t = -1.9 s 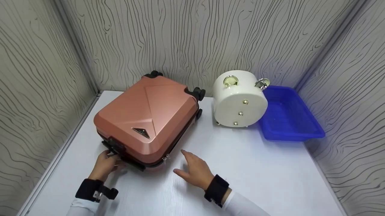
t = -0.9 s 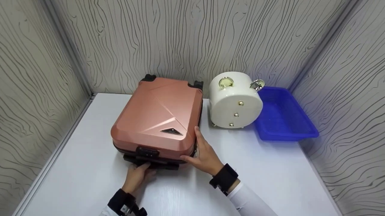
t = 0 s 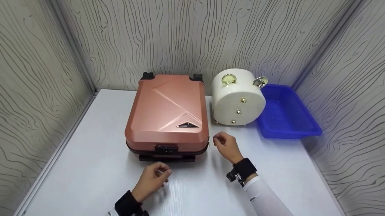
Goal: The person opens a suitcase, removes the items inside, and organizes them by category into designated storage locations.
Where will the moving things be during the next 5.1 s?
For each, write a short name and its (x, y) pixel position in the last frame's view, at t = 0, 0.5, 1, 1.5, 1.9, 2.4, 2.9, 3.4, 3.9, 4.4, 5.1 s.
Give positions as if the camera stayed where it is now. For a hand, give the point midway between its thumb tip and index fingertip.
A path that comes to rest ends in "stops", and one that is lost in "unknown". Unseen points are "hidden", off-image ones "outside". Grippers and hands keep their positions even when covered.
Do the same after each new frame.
left hand: (176, 174) (162, 142) (163, 141) (162, 141) (163, 141) (163, 141) (149, 144) (153, 163) (159, 165) (149, 166) (129, 143)
right hand: (218, 144) (212, 149) (217, 154) (209, 165) (187, 169) (163, 167) (166, 165) (183, 135) (184, 138) stops

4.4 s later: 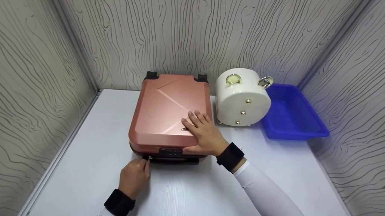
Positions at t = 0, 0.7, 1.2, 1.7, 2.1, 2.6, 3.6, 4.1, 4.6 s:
pink hard-shell suitcase: (172, 118) (172, 117) (172, 117) (171, 117) (172, 117) (165, 119) (157, 121) (159, 121) (163, 113)
left hand: (152, 168) (132, 144) (135, 135) (147, 119) (152, 122) (151, 135) (137, 127) (135, 128) (147, 131)
right hand: (188, 140) (188, 140) (188, 140) (203, 138) (202, 144) (207, 132) (165, 153) (164, 156) (196, 135)

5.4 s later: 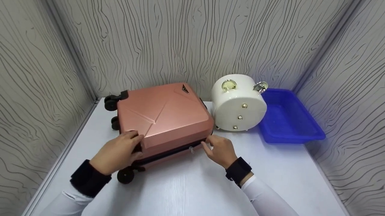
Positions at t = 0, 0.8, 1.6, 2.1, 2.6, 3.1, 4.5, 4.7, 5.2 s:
pink hard-shell suitcase: (164, 124) (163, 124) (163, 123) (163, 123) (163, 123) (161, 124) (166, 122) (169, 120) (171, 120)
left hand: (147, 151) (140, 151) (142, 150) (139, 146) (137, 146) (164, 156) (156, 137) (165, 135) (168, 139)
right hand: (209, 147) (196, 161) (150, 178) (165, 157) (185, 139) (196, 126) (197, 132) (204, 127) (216, 136)

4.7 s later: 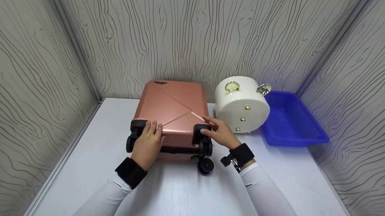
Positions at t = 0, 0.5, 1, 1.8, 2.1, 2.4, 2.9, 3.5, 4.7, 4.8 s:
left hand: (167, 135) (171, 139) (157, 130) (156, 135) (156, 135) (157, 134) (157, 132) (130, 155) (152, 164) (150, 164)
right hand: (207, 128) (219, 137) (217, 151) (202, 165) (186, 163) (167, 163) (161, 161) (190, 126) (190, 135) (190, 135)

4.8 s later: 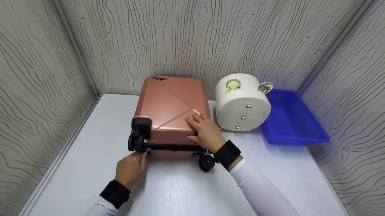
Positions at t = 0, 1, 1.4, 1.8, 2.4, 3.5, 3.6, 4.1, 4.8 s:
pink hard-shell suitcase: (172, 118) (171, 116) (171, 116) (172, 115) (172, 118) (171, 118) (169, 118) (165, 114) (151, 119)
left hand: (149, 162) (128, 154) (127, 138) (133, 129) (139, 121) (165, 140) (166, 139) (158, 128) (116, 119)
right hand: (190, 134) (187, 132) (186, 132) (188, 133) (199, 129) (210, 133) (209, 132) (198, 116) (199, 148)

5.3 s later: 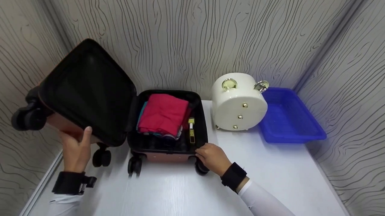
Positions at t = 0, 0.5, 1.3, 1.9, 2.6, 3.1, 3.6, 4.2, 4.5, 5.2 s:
blue plastic basket: (289, 116) (289, 116) (289, 116) (289, 116) (289, 116) (289, 116) (289, 115) (291, 118) (295, 126) (300, 134)
right hand: (201, 159) (206, 162) (206, 161) (205, 160) (205, 150) (258, 128) (273, 135) (275, 139) (281, 153) (277, 135)

